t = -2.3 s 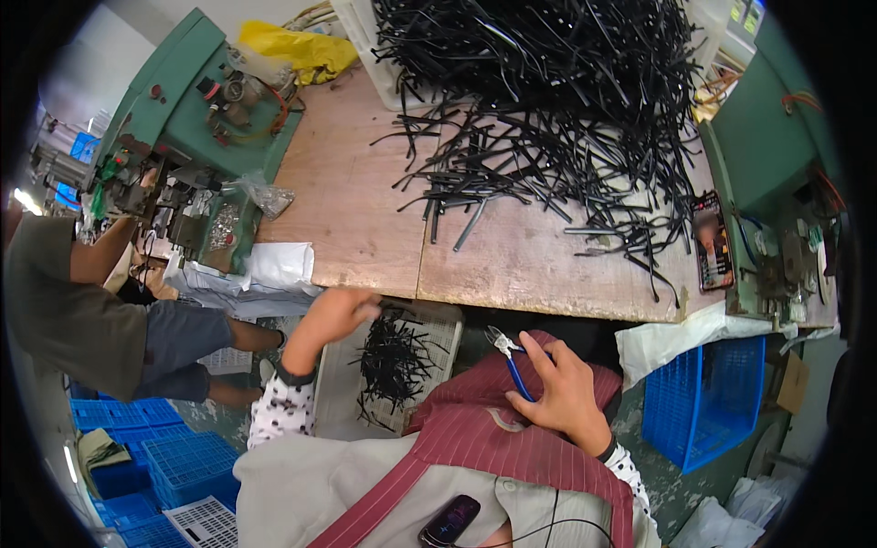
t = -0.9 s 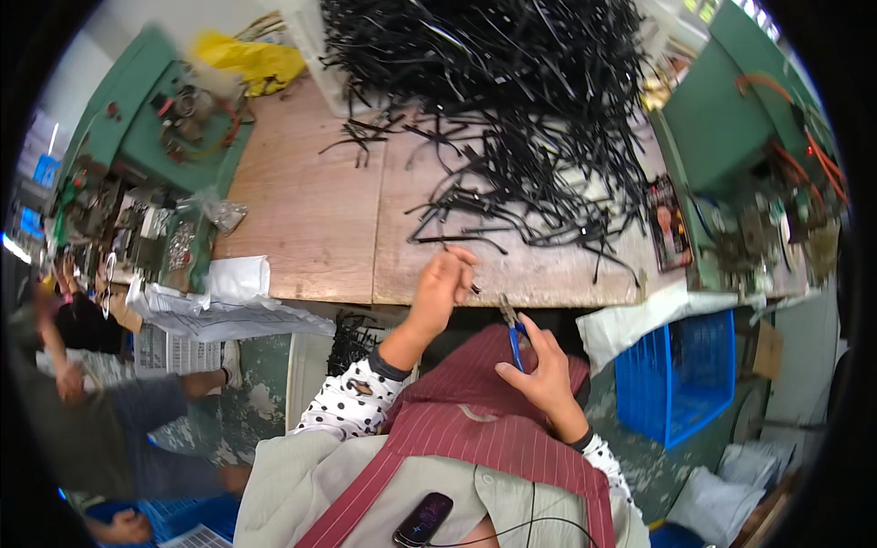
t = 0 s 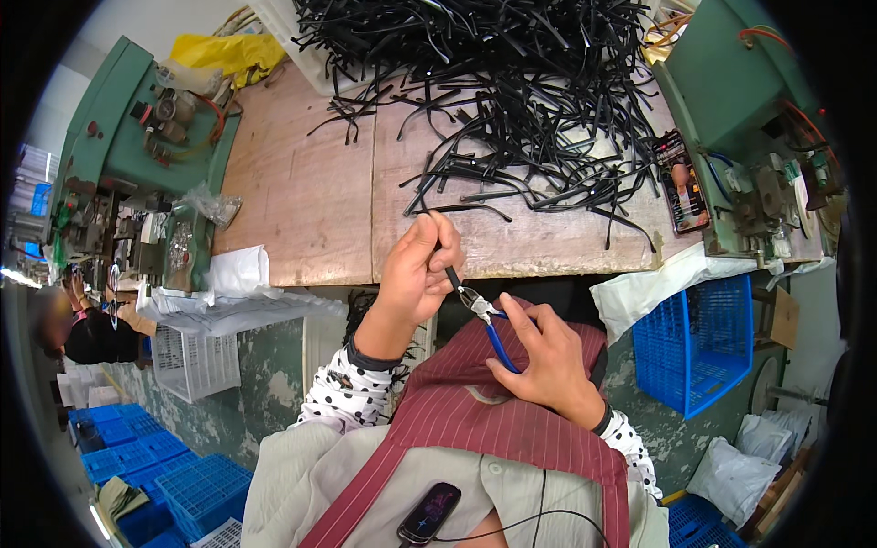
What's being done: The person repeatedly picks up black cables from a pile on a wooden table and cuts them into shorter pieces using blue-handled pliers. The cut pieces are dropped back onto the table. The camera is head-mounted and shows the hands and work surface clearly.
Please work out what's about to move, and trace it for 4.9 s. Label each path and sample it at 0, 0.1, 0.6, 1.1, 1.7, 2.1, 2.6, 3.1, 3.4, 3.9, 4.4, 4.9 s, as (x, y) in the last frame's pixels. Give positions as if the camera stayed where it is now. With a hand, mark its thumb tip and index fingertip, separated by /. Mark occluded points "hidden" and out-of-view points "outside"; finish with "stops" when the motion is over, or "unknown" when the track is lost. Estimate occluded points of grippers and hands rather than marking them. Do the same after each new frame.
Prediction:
blue-handled cutting pliers: (489, 322) (490, 324) (498, 312) (536, 329) (511, 310) (522, 304) (500, 300) (504, 314) (508, 306) (519, 303) (508, 301) (503, 302)
small bunch of black plastic strips: (438, 247) (440, 248) (432, 223) (429, 214) (427, 205) (446, 219) (419, 219) (455, 236) (445, 216) (436, 223) (427, 230) (419, 232)
left hand: (418, 213)/(443, 241) (425, 212)/(448, 245) (446, 221)/(464, 234) (593, 203)/(607, 203) (457, 203)/(453, 208) (424, 196)/(448, 219) (424, 214)/(452, 233) (448, 201)/(461, 237) (468, 216)/(475, 224) (460, 178)/(464, 174) (438, 202)/(456, 215) (421, 216)/(453, 236)
right hand: (494, 362)/(503, 295) (498, 358)/(504, 294) (495, 357)/(513, 293) (525, 369)/(550, 309) (501, 346)/(525, 289) (505, 353)/(539, 282) (493, 354)/(515, 277) (510, 351)/(519, 283) (503, 352)/(524, 286) (510, 349)/(535, 284) (499, 350)/(523, 276) (496, 352)/(519, 276)

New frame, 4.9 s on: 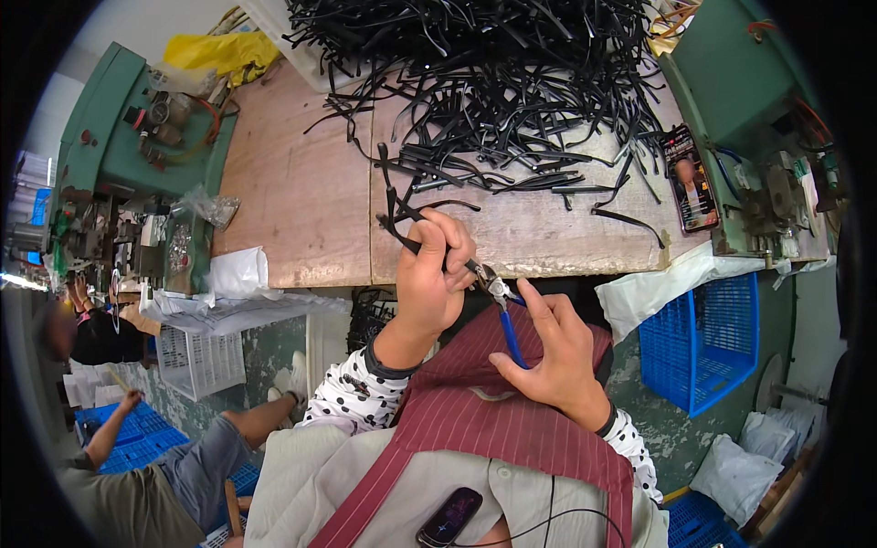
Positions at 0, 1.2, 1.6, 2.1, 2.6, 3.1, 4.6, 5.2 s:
blue-handled cutting pliers: (504, 306) (512, 309) (532, 297) (536, 306) (508, 309) (490, 313) (543, 300) (556, 286)
small bunch of black plastic strips: (415, 236) hidden hidden hidden (409, 234) (398, 260) hidden hidden
left hand: (416, 219)/(451, 239) (471, 255)/(472, 249) (436, 181)/(445, 163) (441, 174)/(441, 164) (418, 221)/(440, 238) (412, 245)/(437, 261) (498, 174)/(497, 164) (502, 168)/(487, 135)
right hand: (497, 356)/(521, 279) (506, 351)/(517, 287) (517, 340)/(534, 278) (523, 346)/(541, 282) (502, 357)/(520, 287) (488, 364)/(502, 290) (538, 348)/(548, 284) (546, 335)/(559, 271)

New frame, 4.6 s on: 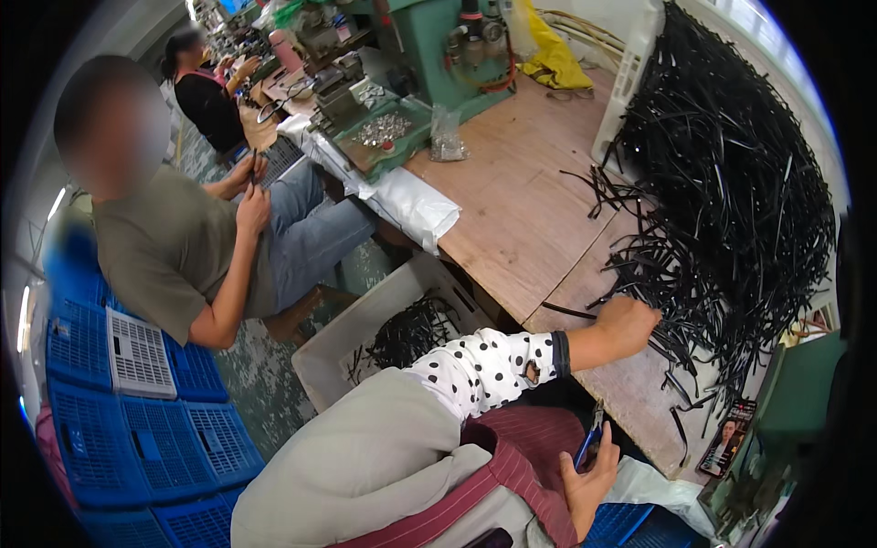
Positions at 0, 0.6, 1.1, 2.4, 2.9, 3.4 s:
blue-handled cutting pliers: (593, 433) (610, 432) (595, 419) (564, 417) (577, 418) (581, 422)
small bunch of black plastic strips: hidden hidden (584, 302) (586, 320) (619, 293) (588, 325)
left hand: (647, 329)/(652, 323) (664, 334)/(679, 308) (593, 304)/(596, 327) (601, 318)/(592, 347) (638, 331)/(654, 323) (602, 339)/(603, 332)
right hand: (558, 460)/(606, 427) (572, 456)/(621, 425) (558, 438)/(613, 406) (541, 448)/(588, 406) (543, 445)/(598, 416) (545, 446)/(604, 419)

